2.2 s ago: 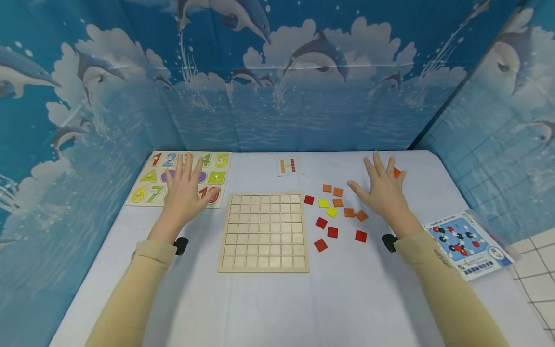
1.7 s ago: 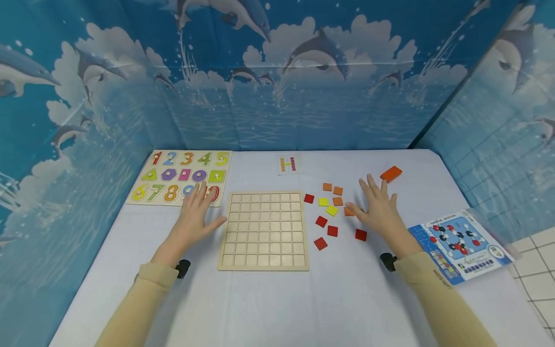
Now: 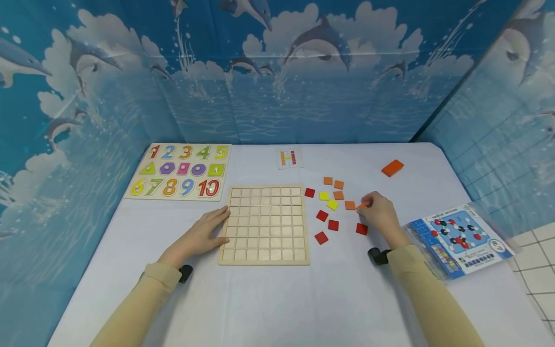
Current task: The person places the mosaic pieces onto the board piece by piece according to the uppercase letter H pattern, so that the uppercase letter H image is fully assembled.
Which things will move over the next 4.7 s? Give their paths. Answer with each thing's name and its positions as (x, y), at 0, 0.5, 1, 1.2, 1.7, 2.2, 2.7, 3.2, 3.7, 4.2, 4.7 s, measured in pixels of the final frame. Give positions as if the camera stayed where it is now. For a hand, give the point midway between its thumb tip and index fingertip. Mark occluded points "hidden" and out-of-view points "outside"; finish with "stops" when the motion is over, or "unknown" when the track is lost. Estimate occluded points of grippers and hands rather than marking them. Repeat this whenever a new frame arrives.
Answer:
orange square tile: (362, 206) (363, 207) (343, 197) (315, 193) (258, 194) (247, 198) (243, 202) stops
right hand: (370, 206) (370, 208) (352, 197) (323, 192) (266, 196) (256, 198) (254, 200) (266, 198) (334, 189) (358, 193) (359, 199)

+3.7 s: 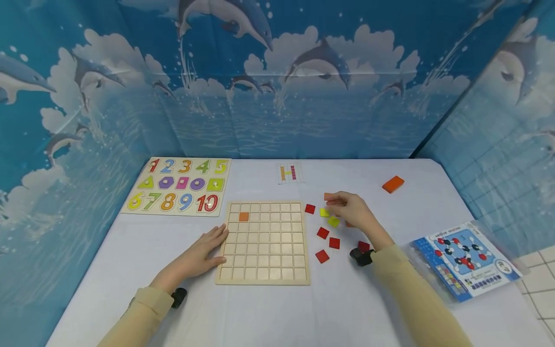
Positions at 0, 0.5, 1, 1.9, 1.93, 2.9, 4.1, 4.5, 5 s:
orange square tile: (351, 221) (351, 221) (351, 221) (351, 223) (351, 223) (310, 217) (243, 225) stops
right hand: (334, 203) (358, 208) (359, 214) (360, 223) (360, 223) (321, 216) (252, 222) stops

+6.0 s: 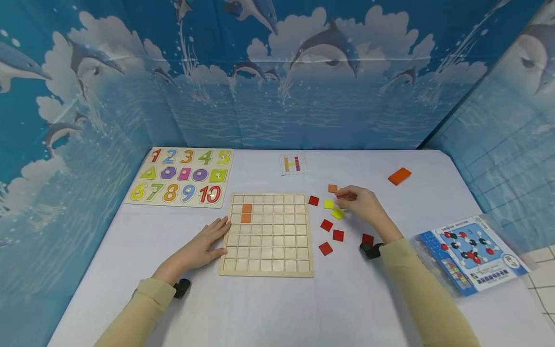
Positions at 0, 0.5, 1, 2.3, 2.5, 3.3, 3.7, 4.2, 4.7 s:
orange square tile: (344, 204) (344, 204) (344, 204) (350, 206) (349, 206) (274, 219) (252, 225) (246, 228) (244, 229)
right hand: (344, 199) (352, 197) (351, 201) (357, 206) (356, 205) (285, 218) (261, 224) (255, 226) (256, 227)

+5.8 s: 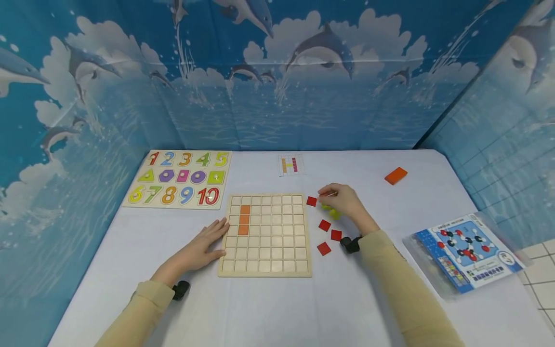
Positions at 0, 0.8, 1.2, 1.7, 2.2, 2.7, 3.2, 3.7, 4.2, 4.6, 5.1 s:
orange square tile: (341, 193) (341, 193) (341, 193) (342, 192) (342, 193) (336, 194) (287, 217) (251, 233) (242, 239) stops
right hand: (327, 196) (354, 187) (351, 188) (350, 192) (349, 193) (346, 194) (297, 214) (260, 230) (252, 236) stops

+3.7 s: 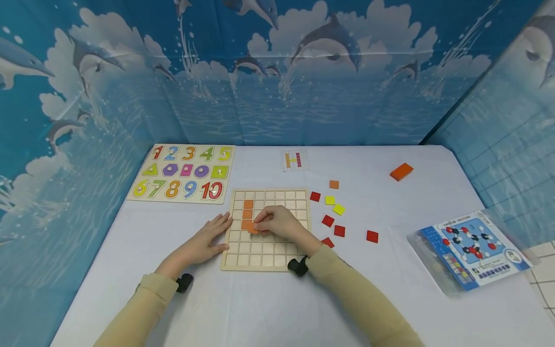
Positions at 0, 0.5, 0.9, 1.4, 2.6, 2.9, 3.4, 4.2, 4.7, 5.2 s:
orange square tile: (254, 228) (245, 235) stops
right hand: (263, 225) (255, 232) (255, 233) (256, 234) (344, 180) (345, 179) (342, 182) (342, 185) (345, 187) (338, 184)

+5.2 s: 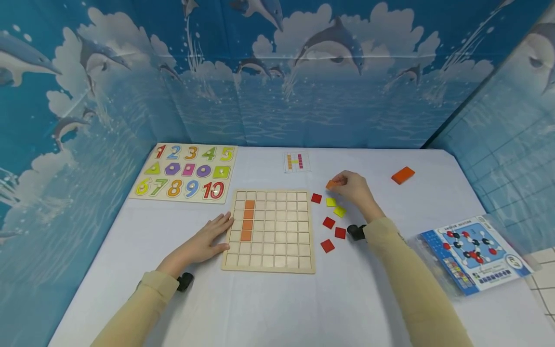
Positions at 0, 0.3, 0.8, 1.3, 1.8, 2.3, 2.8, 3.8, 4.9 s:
orange square tile: (331, 184) (304, 195) (260, 227) (245, 247) stops
right hand: (340, 186) (314, 195) (271, 228) (255, 245) (254, 245) (258, 244) (307, 219) (354, 206) (350, 214)

